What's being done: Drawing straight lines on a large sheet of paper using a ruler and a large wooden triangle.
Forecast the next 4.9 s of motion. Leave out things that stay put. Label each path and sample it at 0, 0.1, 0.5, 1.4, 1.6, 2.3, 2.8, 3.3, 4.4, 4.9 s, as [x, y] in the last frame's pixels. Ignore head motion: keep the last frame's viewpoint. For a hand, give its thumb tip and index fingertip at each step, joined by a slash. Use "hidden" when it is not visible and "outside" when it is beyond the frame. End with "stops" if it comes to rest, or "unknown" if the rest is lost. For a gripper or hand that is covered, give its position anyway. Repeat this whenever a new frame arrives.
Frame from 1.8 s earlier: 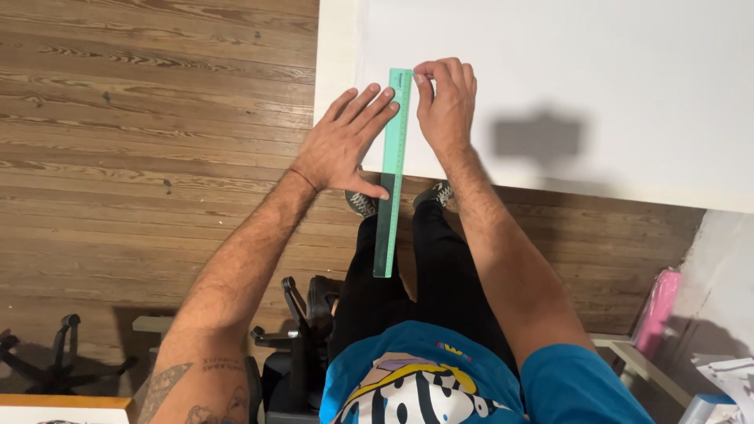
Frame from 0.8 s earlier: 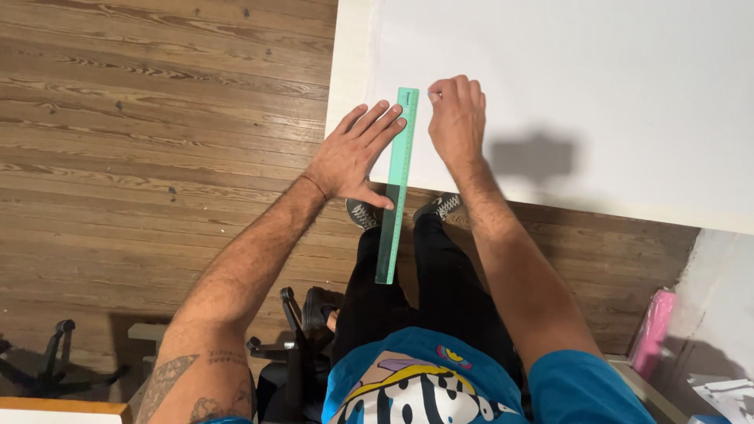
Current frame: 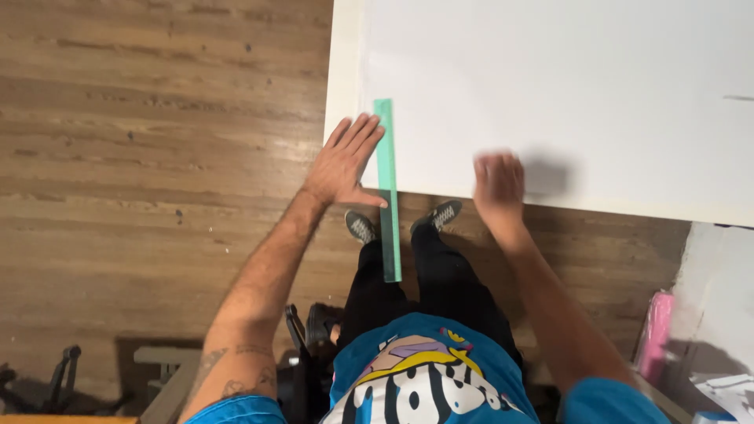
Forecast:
green plastic ruler: [388, 190] [384, 192] [381, 185] [397, 145] [402, 147] [419, 185] [604, 201] [626, 99] [659, 31] [659, 31]
small blue tailor's chalk: hidden hidden hidden outside [735, 225] hidden hidden hidden hidden hidden
left hand: [390, 211]/[385, 130] [385, 212]/[367, 133] [391, 197]/[338, 145] [431, 153]/[411, 151] [431, 157]/[366, 167] [422, 189]/[399, 193] [607, 194]/[574, 171] [636, 152]/[597, 134] outside outside
right hand: [477, 163]/[481, 167] [505, 207]/[512, 211] [574, 292]/[576, 292] outside [736, 224]/[734, 223] [726, 210]/[718, 220] [681, 240]/[664, 238] [698, 136]/[685, 139] unknown

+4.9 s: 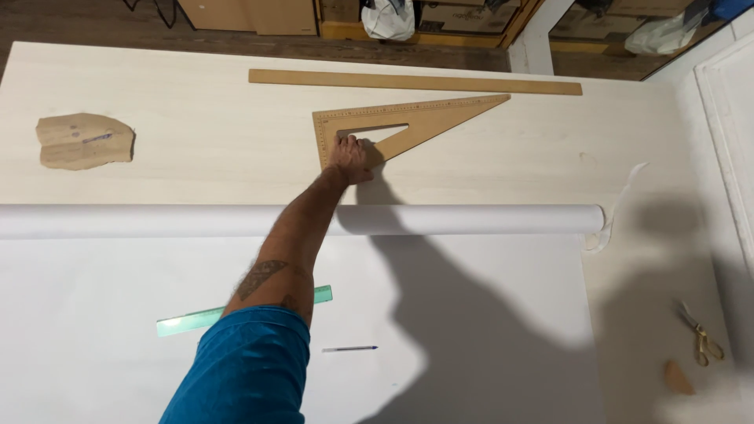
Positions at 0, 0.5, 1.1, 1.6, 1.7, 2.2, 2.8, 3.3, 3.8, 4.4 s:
large wooden triangle: [391, 127] [329, 211] outside outside outside outside outside outside outside outside
left hand: [367, 150]/[363, 145] [304, 256]/[280, 239] outside outside outside outside outside outside outside outside

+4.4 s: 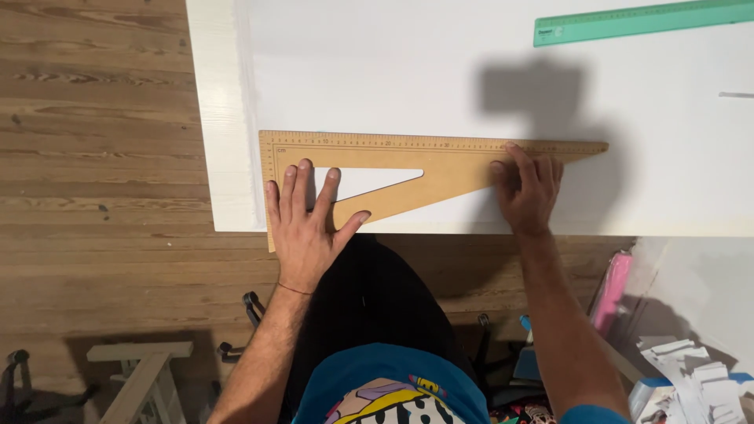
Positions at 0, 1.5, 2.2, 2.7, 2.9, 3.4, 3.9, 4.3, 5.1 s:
left hand: [369, 213]/[337, 171] [362, 218]/[321, 170] [370, 214]/[335, 167] [373, 212]/[341, 167] [372, 212]/[338, 166] [374, 213]/[331, 164] [374, 214]/[331, 164] [369, 219]/[323, 166] [365, 216]/[324, 167]
right hand: [493, 164]/[507, 146] [500, 164]/[507, 150] [499, 168]/[509, 147] [504, 158]/[507, 138] [548, 161]/[552, 130] [533, 110]/[528, 109] [510, 113]/[505, 94] [498, 111]/[494, 104] [436, 109]/[432, 104]

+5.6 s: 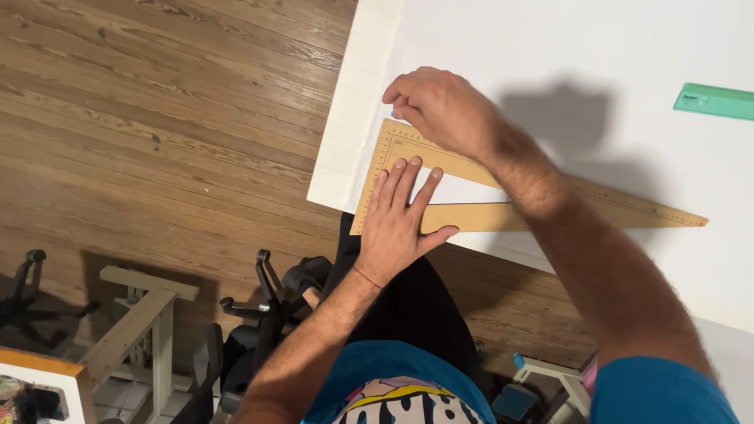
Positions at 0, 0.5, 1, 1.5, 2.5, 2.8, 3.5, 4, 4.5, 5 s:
large wooden triangle: [492, 193] [484, 193] [490, 193] [496, 194] [496, 194] [496, 190] [488, 195] [477, 197] [477, 194] [496, 190]
right hand: [396, 109]/[387, 101] [405, 108]/[387, 114] [468, 136]/[459, 140] [560, 164]/[542, 164] [617, 235]/[616, 234] [614, 229]/[615, 229] [410, 120]/[410, 117] [390, 116]/[391, 114] [488, 148]/[491, 147] [430, 164]/[433, 134]

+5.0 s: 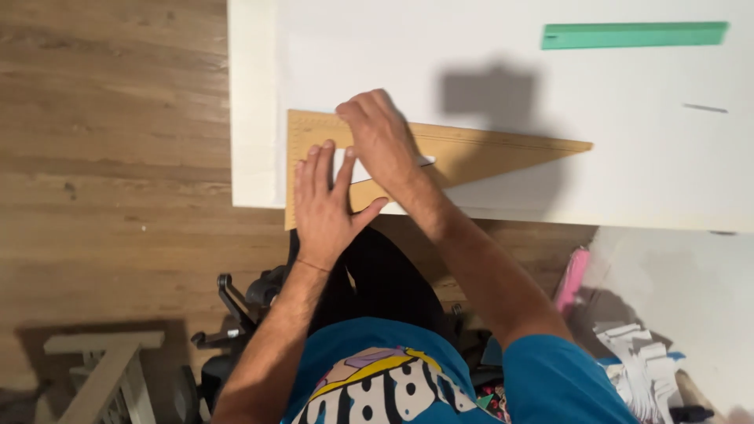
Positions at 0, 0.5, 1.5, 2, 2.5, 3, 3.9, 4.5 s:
large wooden triangle: [410, 155] [412, 156] [418, 159] [423, 164] [448, 162] [478, 158] [472, 158] [468, 158]
small blue tailor's chalk: hidden hidden hidden hidden [583, 151] [611, 142] hidden hidden
left hand: [388, 199]/[352, 150] [396, 201]/[358, 153] [394, 196]/[361, 151] [396, 201]/[366, 155] [426, 201]/[404, 156] [452, 197]/[435, 153] [450, 197]/[434, 155] [450, 194]/[428, 154]
right hand: [349, 147]/[341, 116] [419, 129]/[411, 126] [518, 134]/[511, 133] [565, 159]/[561, 160] [584, 159]/[580, 157] [611, 149]/[607, 147] [590, 134]/[585, 135] [514, 126]/[511, 127]

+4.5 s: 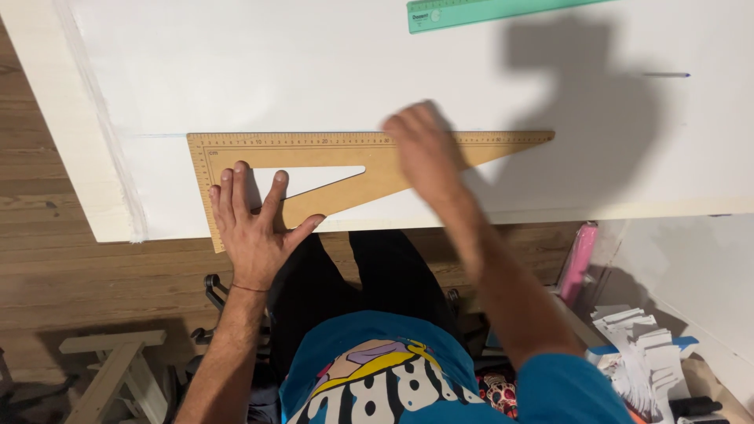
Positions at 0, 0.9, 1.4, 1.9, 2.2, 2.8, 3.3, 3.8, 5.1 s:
large wooden triangle: [338, 172] [396, 188] [488, 179] [470, 180] [483, 177] [477, 169] [476, 167] [473, 169] [495, 170]
left hand: [323, 214]/[283, 174] [377, 236]/[318, 177] [468, 227]/[419, 174] [449, 227]/[393, 171] [465, 220]/[409, 165] [462, 215]/[401, 164] [463, 216]/[400, 165] [461, 218]/[402, 168] [478, 215]/[421, 164]
right hand: [390, 130]/[386, 131] [575, 225]/[570, 219] [656, 191]/[653, 183] [634, 154]/[631, 149] [647, 146]/[641, 142] [611, 117]/[605, 117] [607, 119]/[604, 119] [601, 120]/[597, 122] [416, 133]/[409, 125]

